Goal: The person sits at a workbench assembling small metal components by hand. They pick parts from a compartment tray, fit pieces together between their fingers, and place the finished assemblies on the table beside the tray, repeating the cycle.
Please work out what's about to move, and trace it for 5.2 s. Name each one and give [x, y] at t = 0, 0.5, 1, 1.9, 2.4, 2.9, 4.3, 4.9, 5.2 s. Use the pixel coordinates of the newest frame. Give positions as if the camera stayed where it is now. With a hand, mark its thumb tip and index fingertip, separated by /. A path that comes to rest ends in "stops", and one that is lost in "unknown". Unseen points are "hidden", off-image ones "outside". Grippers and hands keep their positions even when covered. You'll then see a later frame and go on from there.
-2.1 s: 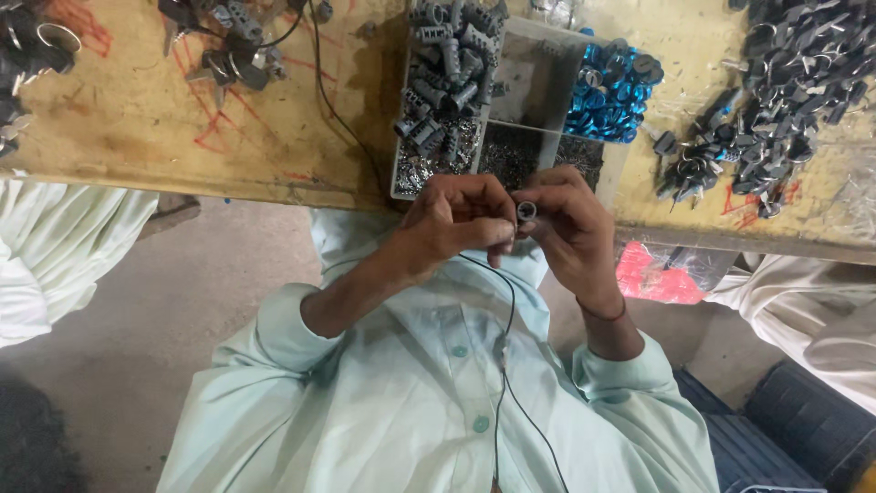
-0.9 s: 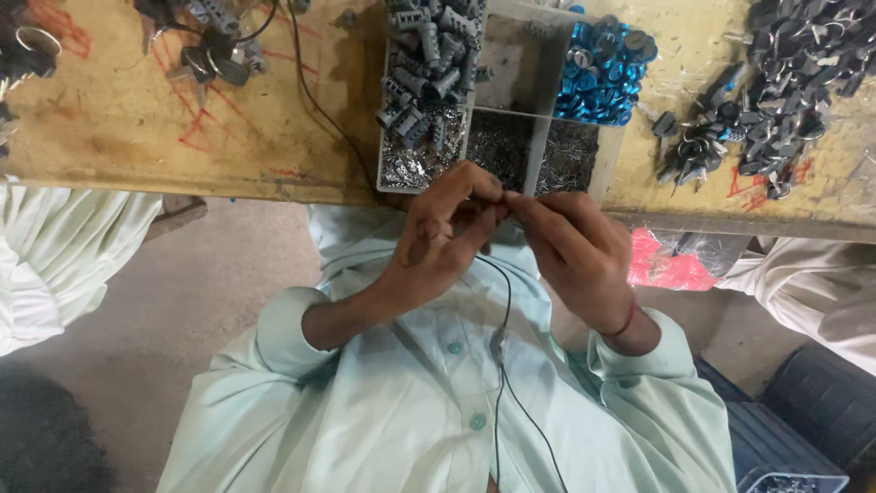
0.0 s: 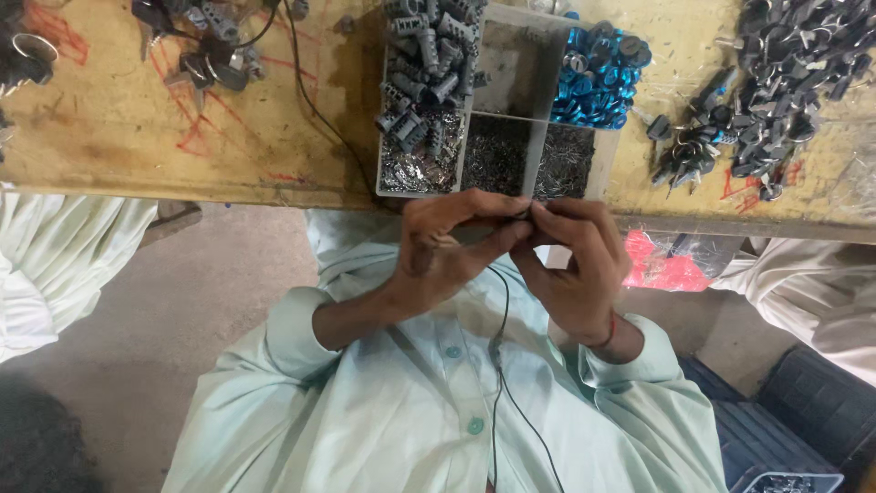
grey lock cylinder: [524, 219] [514, 212] [529, 220] [500, 230] [508, 239] [527, 251] [695, 185] stops
blue metal cap: hidden hidden [547, 225] [525, 228] [538, 243] [551, 251] hidden hidden hidden
bunch of black-headed keys: [682, 151] [682, 151] [682, 151] [682, 151] [686, 151] [622, 241] [664, 158] stops
left hand: [527, 236]/[528, 201] [507, 228]/[514, 218] [509, 236]/[526, 223] [523, 232]/[534, 205] [528, 252]/[542, 226] [537, 254]/[561, 229] [434, 184]/[424, 173] [482, 177]/[488, 159] [495, 192]/[503, 175]
right hand: [522, 234]/[539, 204] [624, 87]/[626, 99] [566, 223]/[558, 200] [524, 228]/[531, 210] [702, 144]/[700, 144] [591, 253]/[598, 213] [491, 171]/[504, 160] [535, 181]/[525, 181] [533, 190]/[526, 189]

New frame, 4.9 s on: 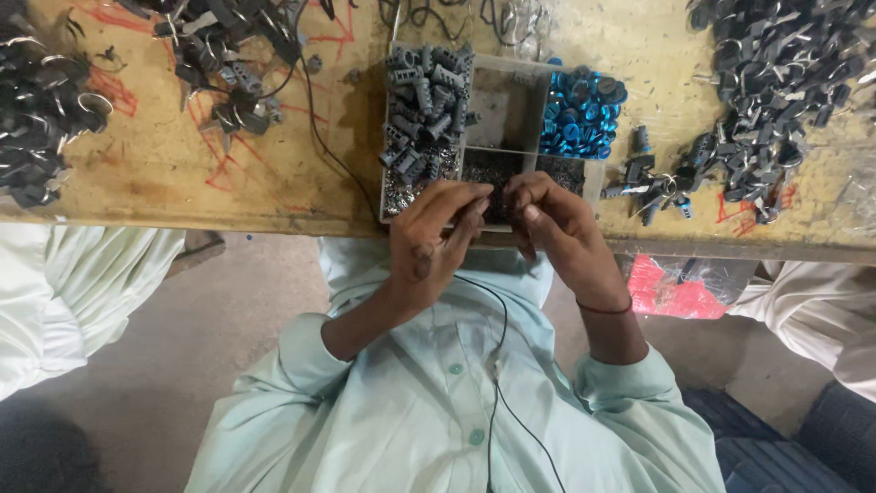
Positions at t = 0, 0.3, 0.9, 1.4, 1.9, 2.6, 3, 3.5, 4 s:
grey lock cylinder: hidden hidden hidden hidden hidden hidden hidden [512, 210] [513, 238]
left hand: [478, 206]/[482, 190] [490, 220]/[496, 204] [505, 243]/[516, 216] [489, 240]/[489, 233] [504, 243]/[503, 238] [507, 253]/[510, 245] [497, 263]/[505, 255] [485, 225]/[493, 224] [499, 245]/[492, 243]
right hand: [527, 210]/[519, 209] [526, 217]/[520, 216] [519, 232]/[517, 229] [549, 216]/[561, 209] [562, 202]/[569, 194] [524, 265]/[528, 254] [519, 276]/[515, 250] [512, 220]/[526, 199] [514, 238]/[521, 221]

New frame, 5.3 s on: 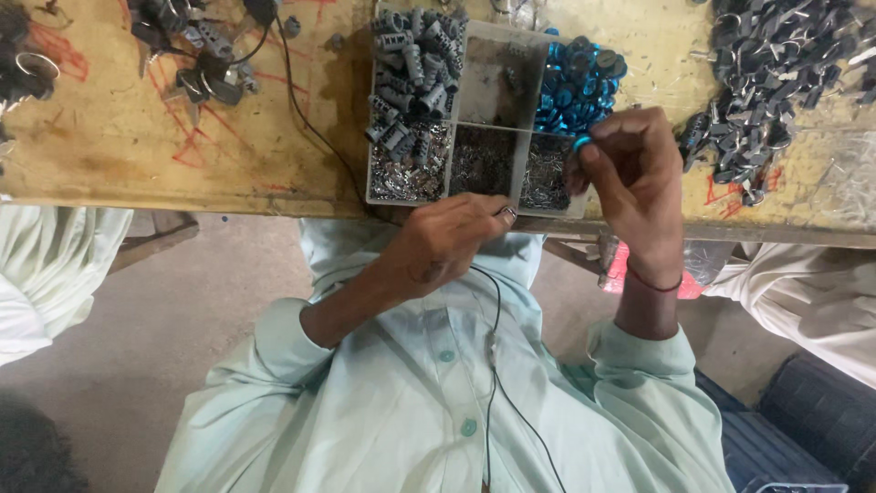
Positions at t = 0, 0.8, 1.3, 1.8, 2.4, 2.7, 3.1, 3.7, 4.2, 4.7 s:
bunch of black-headed keys: [645, 166] [645, 166] [623, 179] [642, 182] [599, 230] [603, 233] [592, 240] [628, 143] [652, 146] [652, 146]
grey lock cylinder: [505, 215] [505, 254] [506, 231] [510, 233] [529, 243] [526, 240] hidden hidden hidden hidden
blue metal cap: [582, 142] [544, 200] [521, 235] [525, 237] [537, 242] [536, 240] hidden hidden hidden hidden
left hand: [496, 234]/[507, 222] [506, 270]/[522, 239] [515, 240]/[531, 215] [516, 243]/[530, 223] [514, 245]/[540, 226] [511, 245]/[541, 223] [538, 262]/[554, 242] [592, 451]/[642, 447] [562, 389]/[605, 384] [533, 388]/[614, 429]
right hand: [585, 148]/[599, 134] [512, 249]/[518, 226] [618, 176]/[623, 156] [645, 177]/[651, 164] [557, 254]/[572, 226] [565, 255]/[576, 213] [555, 258]/[546, 197] [626, 165]/[615, 137] [556, 197]/[544, 165] [532, 205]/[521, 175]

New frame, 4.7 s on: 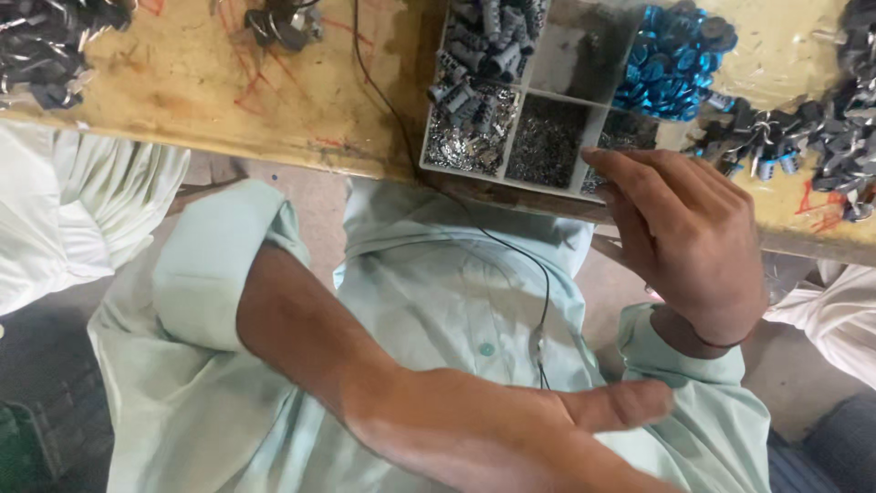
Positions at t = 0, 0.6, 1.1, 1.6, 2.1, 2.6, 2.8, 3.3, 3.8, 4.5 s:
left hand: [576, 384]/[671, 444] [476, 201]/[501, 170] [467, 182]/[478, 163] [502, 173]/[494, 162] [545, 183]/[555, 165] [540, 195]/[550, 176] [542, 213]/[547, 202] [536, 198]/[539, 193] [548, 207]/[547, 198] [556, 218]/[561, 206]
right hand: [603, 187]/[598, 152] [543, 171]/[554, 152] [539, 167]/[553, 156] [560, 171]/[564, 161] [570, 195]/[570, 189] [559, 205]/[573, 193] [566, 208]/[579, 182] [602, 180]/[618, 172] [621, 175]/[629, 170] [570, 225]/[586, 219]

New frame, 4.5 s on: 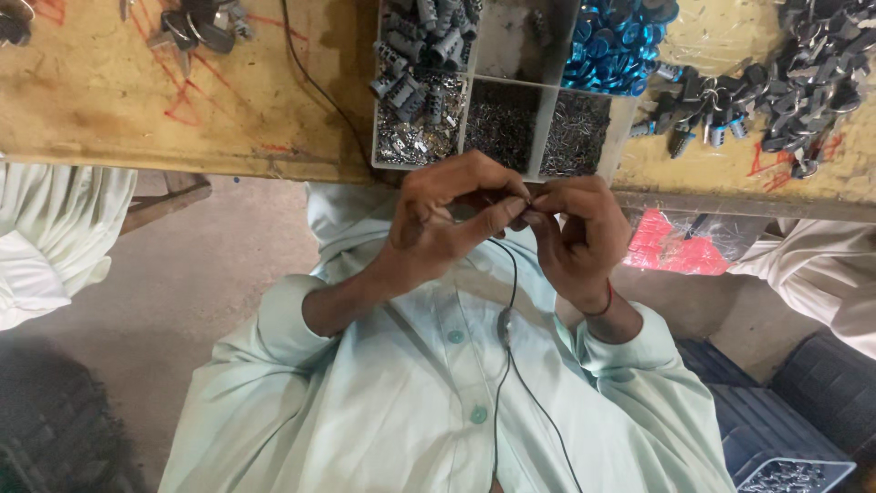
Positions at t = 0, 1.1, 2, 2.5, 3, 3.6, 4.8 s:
bunch of black-headed keys: [695, 105] [695, 105] [695, 105] [695, 105] [695, 105] [704, 169] [707, 131]
grey lock cylinder: hidden [547, 178] [514, 196] [533, 189] [523, 230] [552, 218] hidden
blue metal cap: hidden hidden hidden [552, 188] [559, 204] [567, 224] hidden
left hand: [514, 204]/[518, 191] [507, 199]/[514, 194] [504, 205]/[507, 181] [511, 215]/[523, 200] [513, 238]/[535, 213] [557, 232]/[574, 207] [420, 156]/[415, 150]
right hand: [531, 207]/[546, 200] [531, 202]/[549, 151] [530, 195]/[534, 165] [566, 192]/[570, 177] [527, 211]/[536, 195] [754, 189]/[743, 177] [592, 126]/[592, 115]

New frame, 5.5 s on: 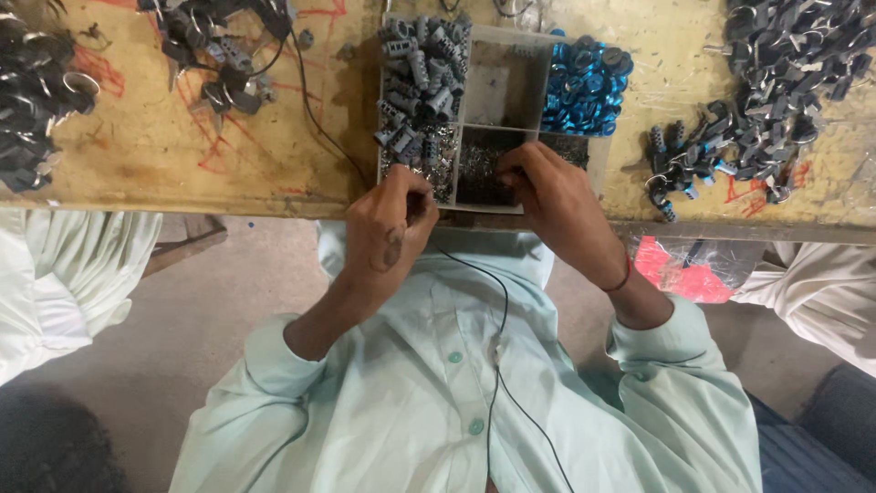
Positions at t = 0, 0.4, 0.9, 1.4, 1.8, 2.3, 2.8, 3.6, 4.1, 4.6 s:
left hand: [430, 191]/[422, 183] [451, 200]/[450, 186] [492, 197]/[499, 179] [497, 198]/[502, 180] [491, 192]/[489, 180] [494, 191]/[498, 176] [499, 204]/[507, 188] [504, 231]/[506, 215] [501, 232]/[505, 222] [507, 239]/[513, 232]
right hand: [508, 178]/[507, 167] [517, 187]/[508, 170] [525, 187]/[520, 183] [523, 186]/[514, 191] [517, 186]/[512, 189] [518, 193]/[518, 194] [525, 205]/[522, 204] [520, 217]/[530, 177] [560, 188]/[570, 184] [528, 249]/[535, 246]

